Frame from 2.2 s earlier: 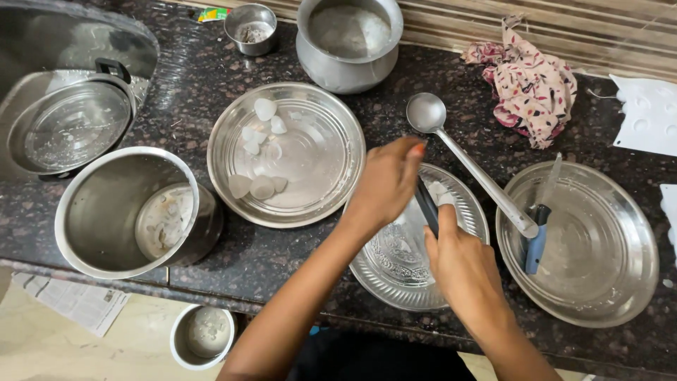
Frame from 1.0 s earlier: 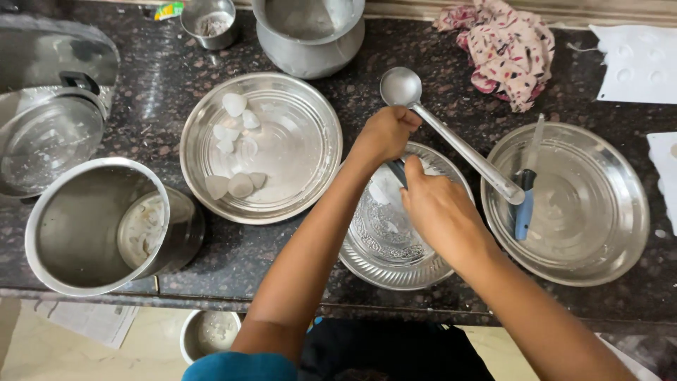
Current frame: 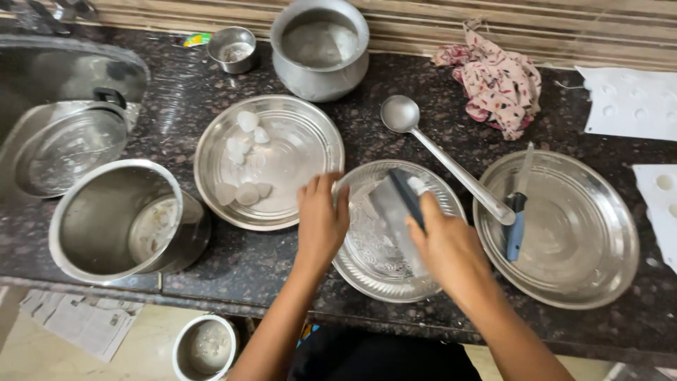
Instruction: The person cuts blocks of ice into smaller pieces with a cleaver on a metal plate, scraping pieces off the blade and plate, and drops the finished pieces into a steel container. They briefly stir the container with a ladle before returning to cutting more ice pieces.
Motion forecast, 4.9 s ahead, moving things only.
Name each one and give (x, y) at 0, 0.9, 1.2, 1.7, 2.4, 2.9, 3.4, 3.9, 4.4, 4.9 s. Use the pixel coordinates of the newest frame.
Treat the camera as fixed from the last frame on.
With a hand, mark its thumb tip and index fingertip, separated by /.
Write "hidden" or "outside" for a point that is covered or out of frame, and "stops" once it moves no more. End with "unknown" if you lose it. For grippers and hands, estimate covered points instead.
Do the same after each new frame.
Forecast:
steel scraper blade with black handle: (402, 217) (439, 232) (432, 228) (413, 221) (451, 222) (450, 235) (419, 233) (420, 234) (407, 225) (417, 236)
small translucent ice block: (262, 189) (252, 156) (379, 224) (382, 218) (382, 218) hidden hidden hidden hidden hidden
left hand: (346, 190)/(340, 173) (267, 180)/(265, 184) (382, 222)/(379, 222) (381, 154)/(382, 150) (391, 199)/(390, 170) (398, 249)/(398, 238) (380, 179)/(373, 168) (409, 191)/(425, 157) (391, 192)/(420, 161) (401, 199)/(428, 171)
right hand: (407, 219)/(420, 206) (446, 230)/(462, 220) (441, 226)/(461, 222) (414, 232)/(432, 218) (457, 232)/(479, 223) (458, 241)/(480, 230) (425, 245)/(441, 230) (416, 244)/(430, 224) (406, 240)/(419, 226) (417, 246)/(433, 230)

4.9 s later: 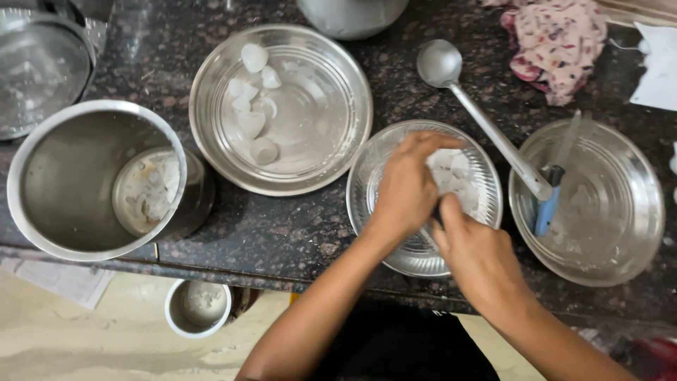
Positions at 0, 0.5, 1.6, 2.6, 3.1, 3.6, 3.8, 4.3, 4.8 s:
steel scraper blade with black handle: (436, 215) (438, 185) (447, 202) (427, 174) (421, 183) (503, 181) (542, 189) (374, 153) (306, 154)
embossed steel plate with fluted rim: (424, 198) (424, 198) (424, 198) (424, 198) (428, 211) (421, 216) (426, 238) outside outside
pile of chopped ice pieces: (453, 175) (453, 175) (453, 175) hidden hidden (428, 188) (442, 204) outside outside
left hand: (421, 174)/(456, 142) (395, 154)/(386, 128) (412, 215)/(412, 207) (389, 209)/(397, 192) (359, 217)/(354, 193) (352, 211)/(338, 194) (335, 219)/(329, 199) outside outside
right hand: (433, 225)/(453, 208) (450, 203)/(464, 182) (447, 209)/(475, 211) (437, 177)/(449, 157) (429, 178)/(444, 162) (519, 175)/(526, 165) (544, 178)/(563, 164) (387, 145)/(388, 139) (98, 150)/(99, 110)

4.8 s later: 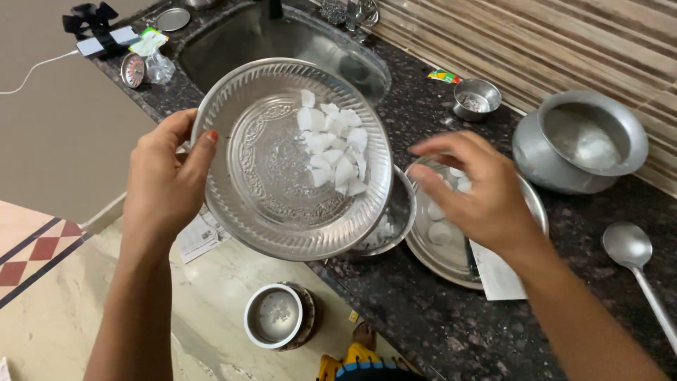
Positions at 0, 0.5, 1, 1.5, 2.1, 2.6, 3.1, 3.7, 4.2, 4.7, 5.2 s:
steel scraper blade with black handle: (501, 271) (501, 271) (501, 271) (501, 271) (501, 271) (501, 271) (499, 241) outside outside outside hidden
embossed steel plate with fluted rim: (292, 159) (276, 150) (305, 131) (341, 150) (553, 358) outside (567, 380) (567, 380) (567, 380) (567, 380) hidden
long steel ladle: (656, 307) (656, 307) (656, 307) (656, 307) (656, 307) (656, 307) (656, 307) (656, 307) (669, 315) (531, 320) (283, 298)
pile of chopped ice pieces: (333, 146) (337, 181) (349, 219) (349, 219) (349, 219) (349, 219) (349, 219) (349, 219) (349, 219) (349, 219) hidden
round ice block: (440, 233) hidden hidden hidden hidden (434, 232) (528, 341) (528, 342) (528, 343) (528, 343) hidden
left hand: (210, 132)/(212, 117) (217, 120)/(216, 101) (263, 131)/(273, 86) (277, 182)/(295, 134) (473, 317)/(471, 297) (432, 237)/(428, 214) (515, 346)/(529, 323) (550, 367)/(565, 351) (540, 378)/(540, 335) (264, 373)/(260, 358) (206, 363)/(209, 349)
right hand: (413, 174)/(417, 150) (316, 183)/(324, 152) (325, 206)/(322, 185) (342, 203)/(337, 191) (630, 380)/(652, 357) outside (502, 226)/(507, 222) outside outside outside (317, 314)/(315, 304)

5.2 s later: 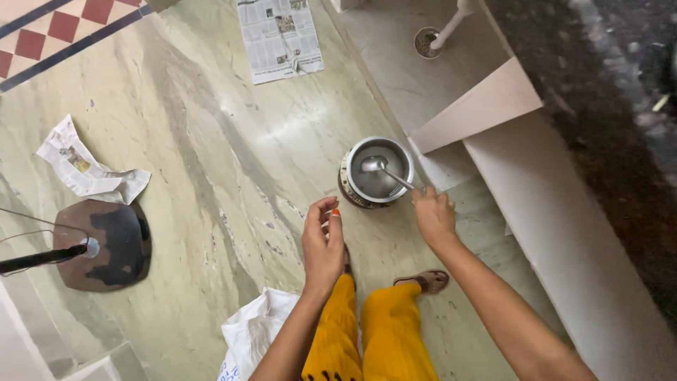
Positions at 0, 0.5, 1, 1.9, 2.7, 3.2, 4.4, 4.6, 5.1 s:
long steel ladle: (395, 177) (388, 174) (381, 168) (378, 162) (383, 174) (392, 149) (398, 151) (392, 174) (396, 151)
left hand: (333, 213)/(333, 201) (324, 174)/(322, 160) (324, 180)/(324, 166) (330, 182)/(331, 169) (329, 193)/(330, 180) (331, 195)/(333, 181) (327, 195)/(328, 182) (330, 195)/(331, 183) (333, 194)/(333, 181)
right hand: (420, 205)/(418, 195) (415, 194)/(415, 190) (414, 190)/(412, 184) (405, 179)/(404, 177) (411, 198)/(410, 190) (427, 176)/(421, 165) (429, 172)/(428, 170) (423, 187)/(422, 186) (428, 172)/(426, 166)

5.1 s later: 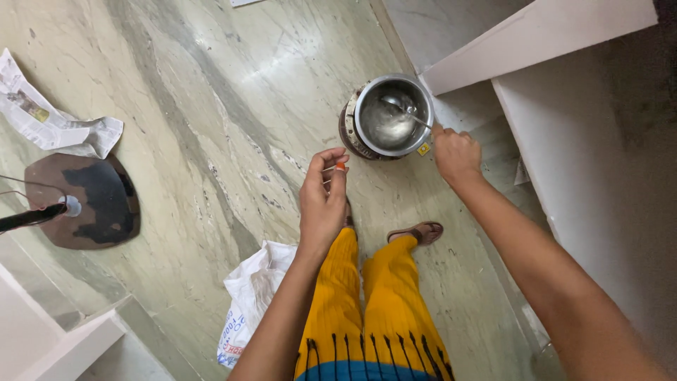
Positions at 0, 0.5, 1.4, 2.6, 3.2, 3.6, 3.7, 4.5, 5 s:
long steel ladle: (413, 116) (398, 143) (416, 142) (546, 239) outside outside outside outside outside
left hand: (340, 168)/(340, 152) (341, 169)/(342, 153) (342, 174)/(346, 157) (310, 162)/(313, 143) outside outside outside outside outside
right hand: (444, 142)/(442, 135) (434, 167)/(427, 163) (440, 191)/(441, 179) (568, 314)/(542, 292) outside outside outside outside outside

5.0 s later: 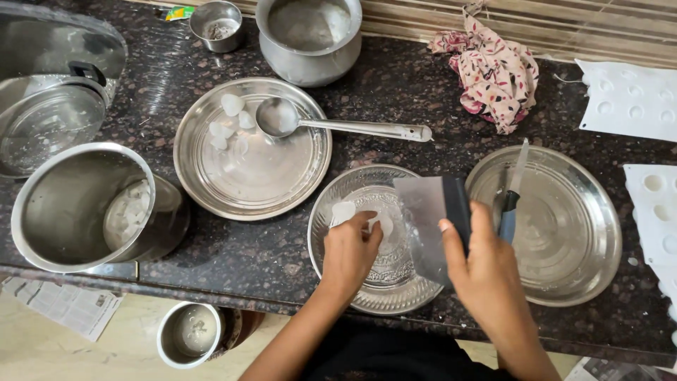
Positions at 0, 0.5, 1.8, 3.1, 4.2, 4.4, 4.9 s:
steel scraper blade with black handle: (432, 228) (416, 231) (423, 234) (404, 225) (405, 241) (392, 238) (395, 233)
round ice block: (380, 225) (387, 230) (382, 235) (382, 243) hidden hidden hidden
left hand: (379, 225)/(374, 214) (388, 231)/(382, 222) (374, 247)/(376, 218) (414, 158)/(412, 129) (413, 185)/(429, 146) (399, 190)/(418, 151) (398, 186)/(410, 156)
right hand: (444, 226)/(461, 206) (424, 231)/(444, 217) (431, 238)/(445, 224) (403, 234)/(410, 209) (405, 252)/(411, 222) (396, 253)/(404, 231) (404, 251)/(410, 228)

